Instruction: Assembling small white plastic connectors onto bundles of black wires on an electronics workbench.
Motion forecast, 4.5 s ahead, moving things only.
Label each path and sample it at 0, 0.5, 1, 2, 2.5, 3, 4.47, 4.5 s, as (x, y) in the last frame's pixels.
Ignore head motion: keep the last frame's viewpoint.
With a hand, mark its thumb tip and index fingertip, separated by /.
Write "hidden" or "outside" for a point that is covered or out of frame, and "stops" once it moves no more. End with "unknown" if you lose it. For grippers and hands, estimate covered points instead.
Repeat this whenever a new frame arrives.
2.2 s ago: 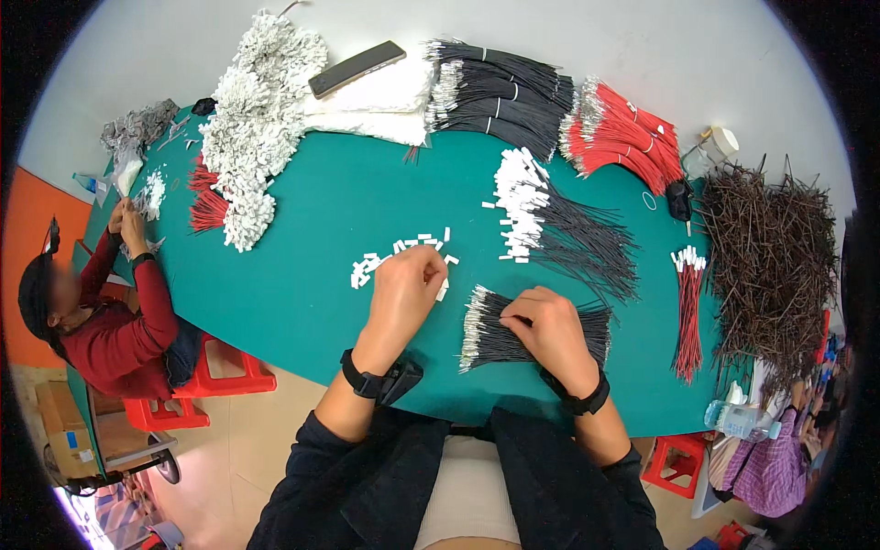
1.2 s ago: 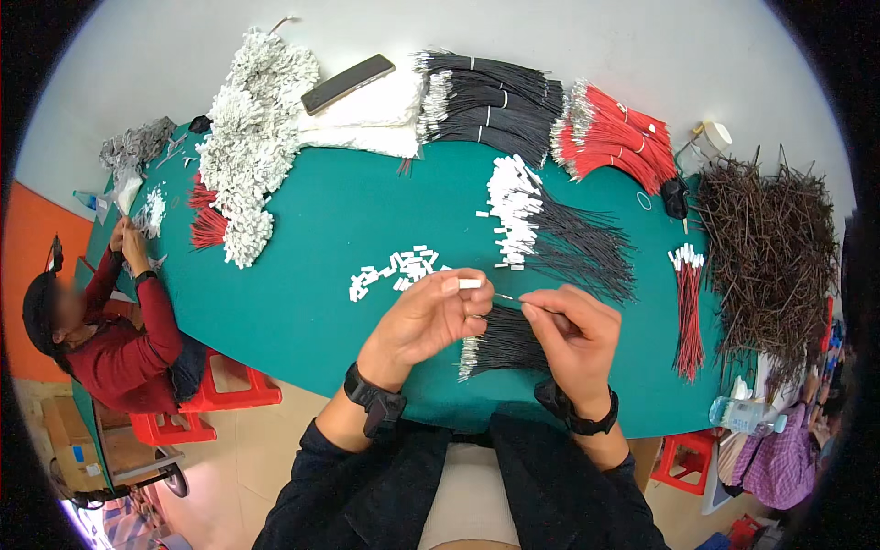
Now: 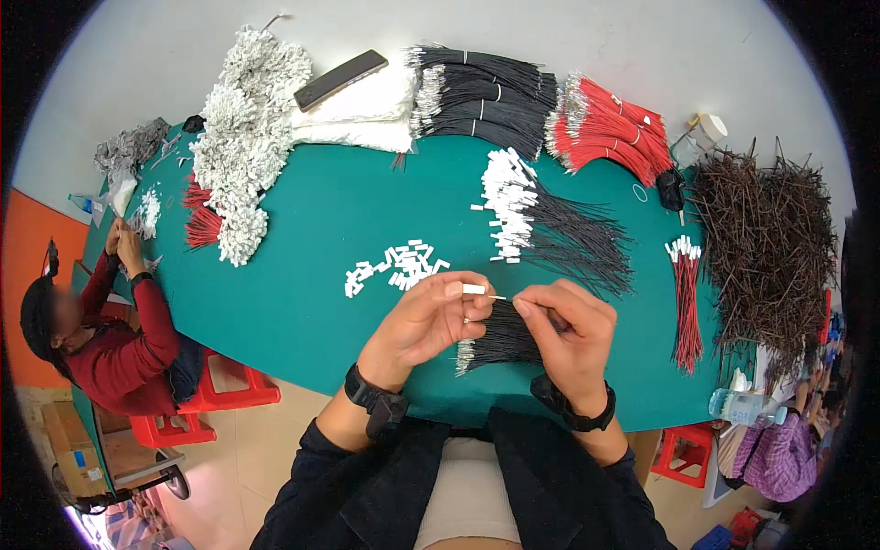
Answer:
small white plastic connector: (473, 289) (472, 291) (476, 295) (488, 309) (484, 312) hidden hidden hidden
black wire with metal terminal: (547, 311) (543, 316) (541, 315) (528, 325) (531, 328) hidden hidden hidden
left hand: (453, 280)/(485, 289) (452, 280)/(483, 290) (457, 285)/(487, 295) (486, 310)/(483, 310) (479, 313)/(473, 313) (432, 293)/(433, 280) (472, 303)/(481, 289) (472, 303)/(480, 289)
right hand: (522, 302)/(523, 296) (515, 304)/(520, 301) (513, 306)/(517, 304) (501, 315)/(504, 309) (507, 320)/(510, 314) (516, 306)/(518, 295) (517, 311)/(519, 303) (517, 311)/(519, 303)

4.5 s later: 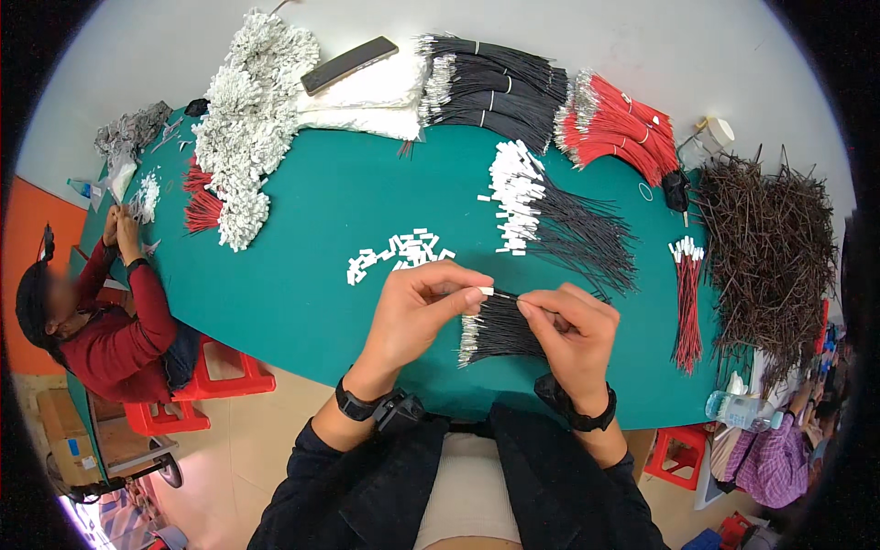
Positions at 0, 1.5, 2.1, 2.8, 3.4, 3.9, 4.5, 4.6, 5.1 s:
small white plastic connector: (485, 290) (490, 299) (493, 300) (491, 302) (488, 304) (489, 304) (463, 288) (478, 301) (490, 309)
black wire with metal terminal: (545, 309) (541, 321) (543, 319) (538, 326) (531, 328) (533, 327) (545, 319) (545, 320) (542, 328)
left hand: (478, 294)/(487, 280) (483, 299)/(483, 292) (486, 301)/(486, 294) (483, 301)/(483, 296) (482, 302)/(481, 299) (481, 301)/(481, 299) (466, 294)/(464, 291) (471, 300)/(470, 295) (483, 309)/(484, 296)
right hand: (524, 303)/(527, 295) (514, 308)/(515, 297) (513, 306)/(514, 297) (511, 310)/(511, 302) (506, 314)/(507, 303) (507, 315)/(508, 304) (519, 311)/(520, 299) (520, 309)/(522, 299) (511, 315)/(515, 308)

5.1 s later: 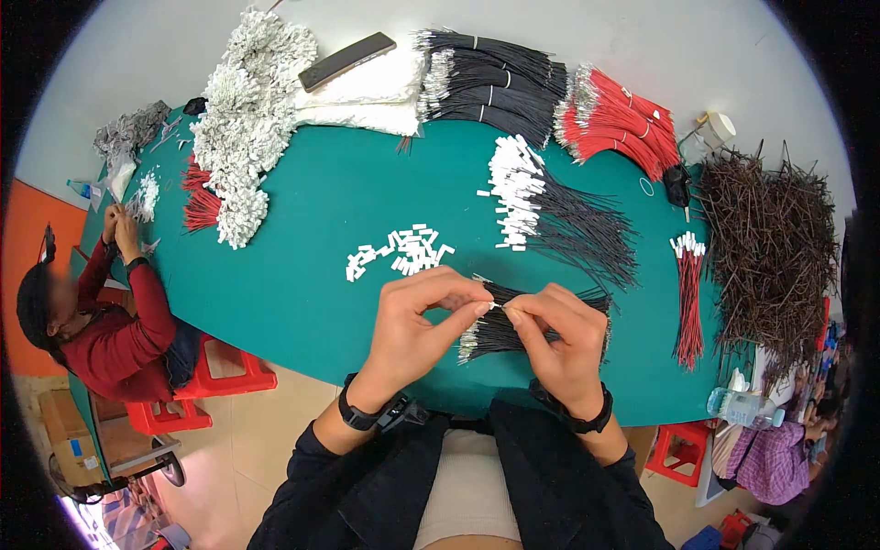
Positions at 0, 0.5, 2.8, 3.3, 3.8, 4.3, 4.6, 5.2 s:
left hand: (482, 306)/(483, 293) (480, 305)/(481, 297) (474, 295)/(478, 281) (479, 306)/(480, 294) (473, 303)/(474, 290) (447, 255)/(447, 246) (450, 251)/(448, 243) (475, 251)/(481, 242)

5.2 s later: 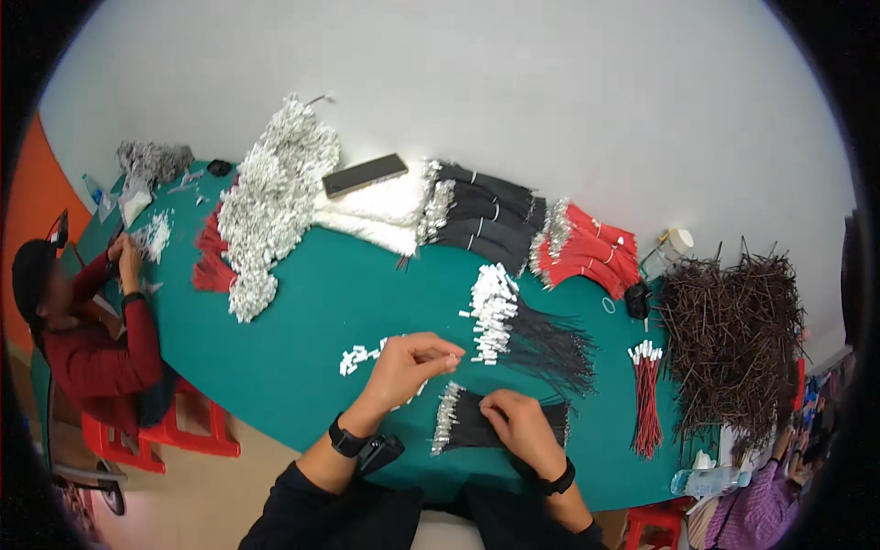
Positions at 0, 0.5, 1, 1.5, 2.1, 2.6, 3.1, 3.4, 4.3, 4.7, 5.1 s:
small white plastic connector: (455, 359) hidden hidden hidden hidden hidden hidden hidden (447, 366) (468, 376) (473, 387)
black wire with metal terminal: hidden hidden hidden hidden hidden hidden hidden hidden (507, 411) (548, 396) (528, 404)
left hand: (453, 361)/(459, 354) (454, 364)/(456, 357) (452, 361)/(455, 354) (453, 357)/(455, 350) (454, 355)/(454, 348) (460, 357)/(461, 348) (438, 359)/(440, 352) (463, 368)/(465, 360) (442, 360)/(445, 354) (460, 365)/(464, 364) (466, 381)/(469, 379)
right hand: (487, 410)/(488, 406) (489, 396)/(494, 393) (489, 400)/(490, 397) (495, 398)/(495, 393) (496, 396)/(498, 392) (500, 395)/(502, 393) (487, 403)/(492, 398) (512, 403)/(512, 399) (493, 404)/(495, 397) (528, 393)/(532, 388) (508, 400)/(513, 392)

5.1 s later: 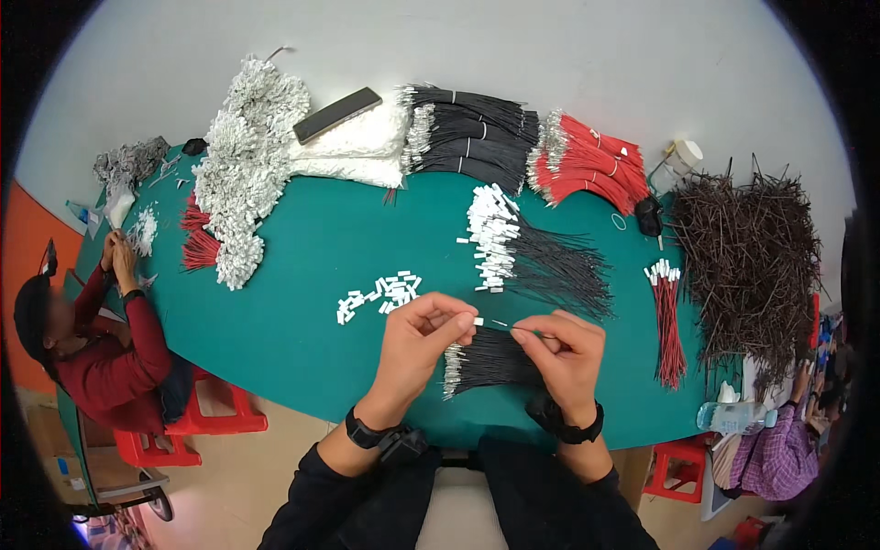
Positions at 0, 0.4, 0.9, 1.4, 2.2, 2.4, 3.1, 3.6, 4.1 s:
left hand: (468, 314)/(471, 312) (472, 320)/(474, 317) (473, 322)/(476, 314) (478, 324)/(480, 318) (472, 320)/(475, 307) (473, 321)/(474, 307) (477, 333)/(479, 321) (476, 337)/(477, 326) (458, 315)/(459, 307)
right hand: (518, 332)/(522, 322) (509, 334)/(513, 325) (515, 331)/(519, 322) (510, 333)/(514, 327) (517, 329)/(520, 322) (517, 329)/(520, 324) (510, 333)/(515, 331) (502, 337)/(506, 333) (515, 316)/(517, 311)

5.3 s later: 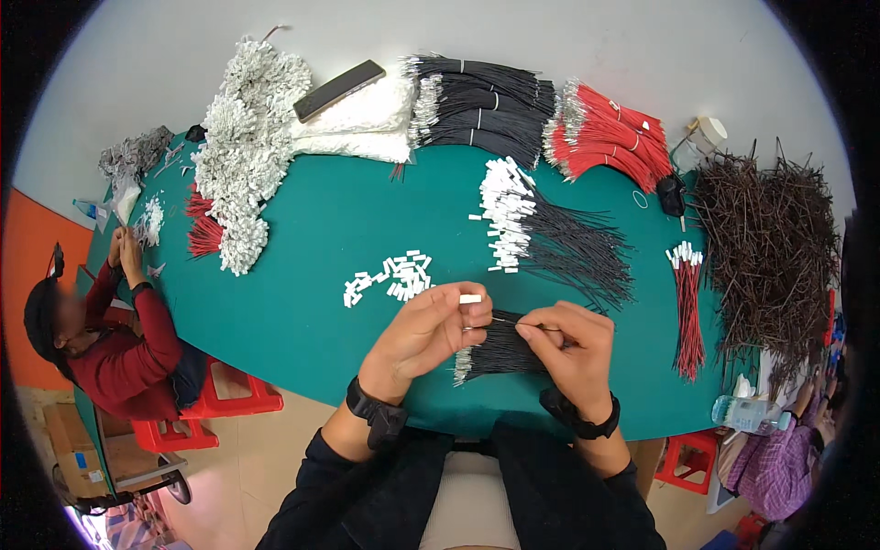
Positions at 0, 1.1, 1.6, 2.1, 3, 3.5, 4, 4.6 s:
small white plastic connector: (470, 298) (480, 308) (487, 313) (489, 315) (499, 290) hidden hidden hidden
black wire with metal terminal: (542, 327) (546, 325) (543, 326) (538, 330) (550, 307) hidden hidden hidden
small white plastic connector: hidden hidden hidden hidden hidden hidden (463, 284) (479, 302)
left hand: (449, 284)/(481, 297) (459, 293)/(494, 306) (468, 299)/(495, 310) (475, 311)/(480, 303) (462, 287)/(463, 283) (427, 264)/(425, 255) (455, 274)/(461, 272) (468, 294)/(471, 297)
right hand: (523, 327)/(526, 318) (524, 320)/(528, 312) (520, 321)/(523, 314) (515, 321)/(517, 316) (523, 295)/(525, 287) (503, 327)/(508, 324) (517, 325)/(519, 322) (521, 322)/(523, 310)

